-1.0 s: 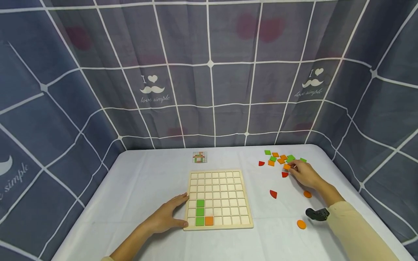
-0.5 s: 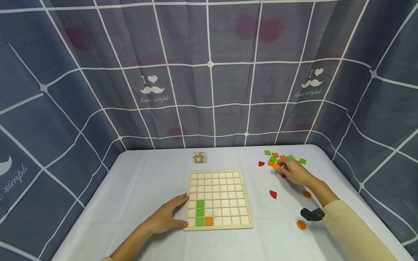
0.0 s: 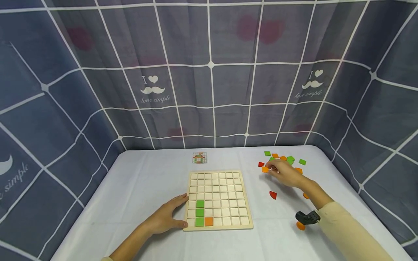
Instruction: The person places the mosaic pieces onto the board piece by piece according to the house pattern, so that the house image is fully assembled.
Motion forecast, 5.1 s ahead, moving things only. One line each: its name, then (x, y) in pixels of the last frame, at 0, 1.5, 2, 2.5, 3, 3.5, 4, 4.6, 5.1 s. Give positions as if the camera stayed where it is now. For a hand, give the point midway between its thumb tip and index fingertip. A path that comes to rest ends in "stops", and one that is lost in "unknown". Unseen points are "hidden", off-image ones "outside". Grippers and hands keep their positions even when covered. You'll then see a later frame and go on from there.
orange square tile: (265, 170) (238, 185) (233, 194) (225, 212) (220, 220) stops
right hand: (267, 171) (239, 188) (233, 197) (226, 216) (220, 223) (218, 225) (217, 226) (221, 222) (237, 199)

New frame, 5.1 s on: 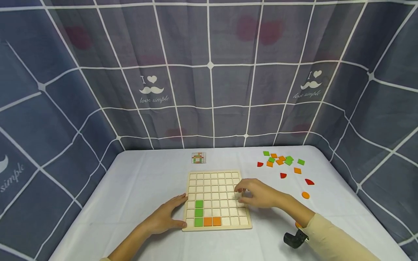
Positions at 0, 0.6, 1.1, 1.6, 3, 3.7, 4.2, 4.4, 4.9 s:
green square tile: (271, 159) hidden hidden (271, 159) (272, 160) (266, 161) (263, 163) (262, 165) (256, 169)
right hand: (236, 199) (257, 171) (267, 163) (272, 158) (271, 159) (265, 161) (263, 164) (262, 166) (256, 171)

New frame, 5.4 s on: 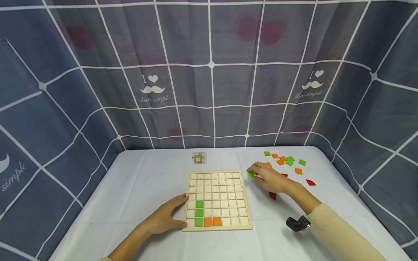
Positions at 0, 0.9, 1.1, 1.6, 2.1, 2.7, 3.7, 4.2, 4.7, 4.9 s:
green square tile: (251, 175) (235, 201) (233, 206) (227, 220) stops
right hand: (250, 177) (234, 204) (232, 209) (226, 224) (224, 226) (224, 225) (255, 170) (286, 155) (292, 162) (291, 163)

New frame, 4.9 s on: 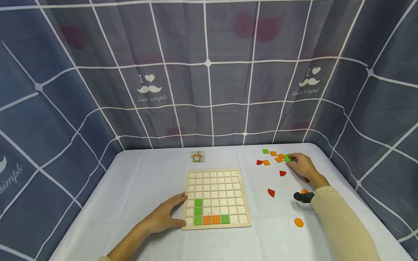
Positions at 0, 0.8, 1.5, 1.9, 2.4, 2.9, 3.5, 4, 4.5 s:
green square tile: (287, 159) (286, 157) (265, 161) (254, 167) (244, 176) (235, 188) (226, 208) stops
right hand: (289, 160) (287, 159) (265, 163) (254, 169) (243, 178) (234, 192) (223, 212) stops

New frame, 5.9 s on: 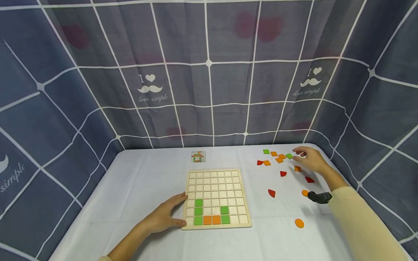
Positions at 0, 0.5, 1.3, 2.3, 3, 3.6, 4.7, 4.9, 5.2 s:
green square tile: (301, 160) (301, 160) (301, 161) (273, 159) (257, 167) (246, 174) (226, 200) stops
right hand: (293, 155) (304, 161) (306, 163) (276, 161) (258, 169) (247, 177) (225, 203) stops

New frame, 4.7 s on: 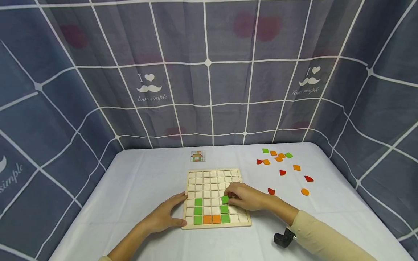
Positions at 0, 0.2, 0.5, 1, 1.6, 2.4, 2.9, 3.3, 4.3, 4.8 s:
orange square tile: (266, 162) (266, 162) (266, 162) (266, 162) (266, 162) (266, 162) (266, 162) (266, 160) (248, 167) (236, 173)
right hand: (225, 203) (224, 203) (223, 203) (223, 201) (251, 164) (267, 161) (269, 163) (268, 162) (249, 169) (237, 175)

